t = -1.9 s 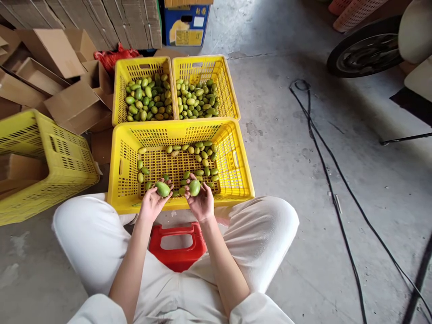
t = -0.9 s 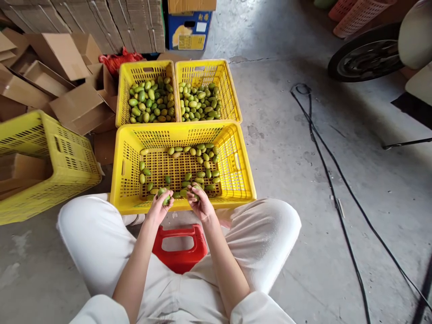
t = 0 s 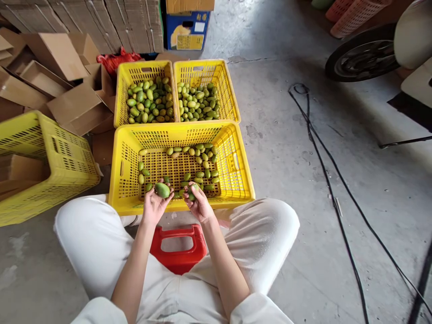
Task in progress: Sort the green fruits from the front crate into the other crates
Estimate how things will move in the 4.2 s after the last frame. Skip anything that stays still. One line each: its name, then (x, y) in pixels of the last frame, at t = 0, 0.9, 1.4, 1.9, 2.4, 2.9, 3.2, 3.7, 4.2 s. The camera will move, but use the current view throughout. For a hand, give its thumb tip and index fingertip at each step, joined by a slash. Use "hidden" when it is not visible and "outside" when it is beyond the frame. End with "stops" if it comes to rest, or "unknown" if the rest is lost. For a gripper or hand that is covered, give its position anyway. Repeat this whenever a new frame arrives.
green mango: (162, 190) (166, 191) (165, 198) (167, 204) (168, 195) (173, 197) (161, 201) (163, 189) (164, 197)
left hand: (158, 186)/(161, 183) (161, 188)/(163, 184) (167, 191)/(168, 188) (174, 198)/(169, 196) (168, 193)/(165, 189) (169, 193)/(173, 189) (166, 192)/(162, 192) (159, 189)/(161, 182) (164, 189)/(169, 189)
right hand: (192, 187)/(191, 183) (195, 185)/(191, 179) (193, 183)/(187, 185) (183, 194)/(185, 188) (194, 188)/(194, 181) (197, 185)/(191, 183) (186, 191)/(188, 185) (198, 186)/(194, 177) (198, 185)/(191, 186)

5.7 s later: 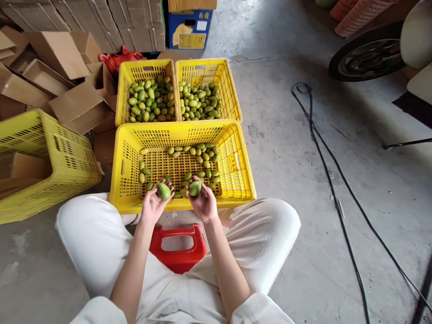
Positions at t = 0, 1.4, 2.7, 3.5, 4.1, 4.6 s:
green mango: (195, 188) (200, 192) (187, 200) (199, 187) (192, 196) (187, 198)
right hand: (200, 184)/(197, 179) (204, 181)/(197, 188) (188, 185)/(186, 191) (203, 180)/(197, 181) (192, 182)/(190, 190) (180, 191)/(186, 195)

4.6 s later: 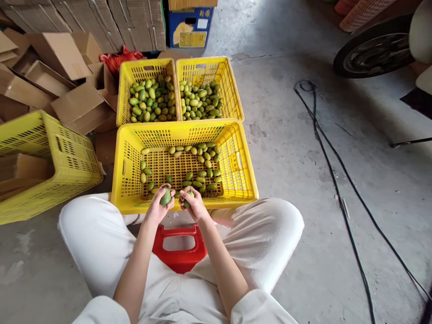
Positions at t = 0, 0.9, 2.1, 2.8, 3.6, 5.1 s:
green mango: (165, 196) (169, 201) (161, 190) (168, 191) (154, 186) (147, 133)
green mango: (188, 198) (187, 201) (194, 185) (193, 186) (199, 189) hidden
left hand: (166, 189)/(169, 188) (172, 189)/(173, 192) (160, 186)/(158, 186) (168, 190)/(166, 186) (153, 184)/(153, 181) (143, 126)/(144, 124)
right hand: (181, 191)/(187, 195) (183, 188)/(184, 194) (197, 184)/(199, 177) (198, 185)/(197, 179) (203, 183)/(198, 173) (198, 181)/(198, 180)

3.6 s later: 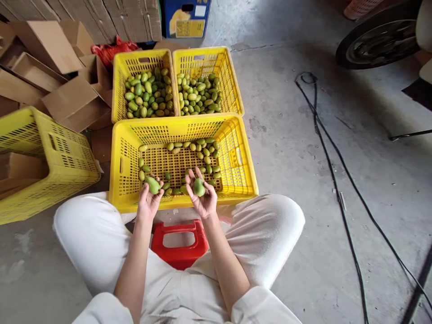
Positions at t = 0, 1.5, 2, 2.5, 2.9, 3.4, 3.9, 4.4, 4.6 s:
green mango: (153, 184) (143, 130) hidden hidden hidden hidden hidden hidden hidden
pale yellow-green mango: (142, 176) (142, 176) (142, 176) (142, 175) (142, 174) (142, 174) (150, 178) (162, 184) (169, 187)
darker green mango: (146, 168) (146, 168) (146, 168) (146, 168) (146, 168) (150, 176) (157, 170) (175, 177) (175, 179)
left hand: (151, 183)/(151, 179) (139, 123)/(140, 120) unknown
right hand: (203, 181)/(197, 171) (197, 178)/(197, 177) (199, 185)/(199, 189) (202, 188)/(201, 192) (203, 190)/(201, 193) (203, 188)/(200, 193) (202, 187)/(200, 191) (170, 180)/(173, 180) (167, 184)/(173, 181)

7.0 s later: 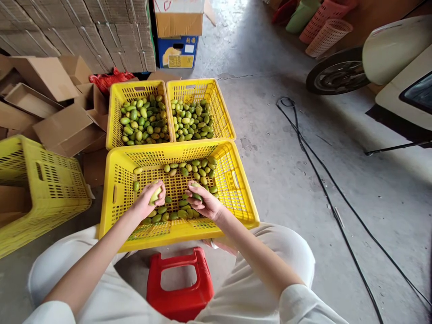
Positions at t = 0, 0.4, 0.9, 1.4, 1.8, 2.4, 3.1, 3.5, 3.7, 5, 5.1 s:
pale yellow-green mango: (155, 194) (147, 186) (160, 201) (159, 200) (165, 193) (170, 214) (162, 203) (169, 196) (160, 200) (165, 194) (165, 199)
darker green mango: (196, 192) (203, 184) (191, 206) (192, 201) (188, 194) (190, 204) (193, 204) (191, 191) (191, 199) (186, 190) (191, 192)
left hand: (163, 181)/(161, 189) (152, 173)/(148, 174) (165, 184)/(168, 194) (170, 189)/(168, 189) (163, 185)/(167, 185) (180, 198)/(177, 207) (174, 192)/(175, 191) (170, 187)/(170, 186) (169, 188)/(166, 192) (167, 182)/(171, 182) (169, 186)/(169, 189)
right hand: (190, 187)/(191, 187) (207, 177)/(205, 176) (188, 193)/(185, 197) (186, 189)/(188, 193) (190, 187)/(188, 184) (187, 193)/(183, 196) (185, 187)/(185, 195) (189, 187)/(191, 181) (184, 187)/(187, 190) (189, 187)/(184, 182) (187, 189)/(186, 185)

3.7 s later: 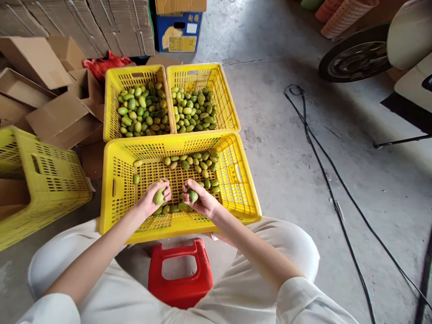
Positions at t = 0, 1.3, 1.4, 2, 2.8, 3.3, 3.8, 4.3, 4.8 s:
pale yellow-green mango: (159, 195) (165, 189) (164, 194) (166, 191) (164, 186) (167, 189) (165, 192) (166, 183) (164, 186)
darker green mango: (192, 194) (187, 185) (192, 187) (193, 188) (188, 189) (193, 188) (191, 192) (187, 184) (194, 185)
left hand: (169, 183)/(166, 187) (167, 176)/(171, 177) (169, 181)/(169, 184) (173, 186)/(174, 181) (171, 185)/(169, 178) (167, 178)/(171, 181) (175, 186)/(174, 186) (167, 178)/(166, 173) (160, 173)/(169, 175)
right hand: (185, 182)/(188, 184) (190, 181)/(185, 176) (188, 184)/(187, 180) (190, 177)/(189, 178) (186, 186)/(184, 178) (194, 176)/(189, 177) (186, 190)/(186, 184) (192, 181)/(185, 171) (195, 174)/(189, 175)

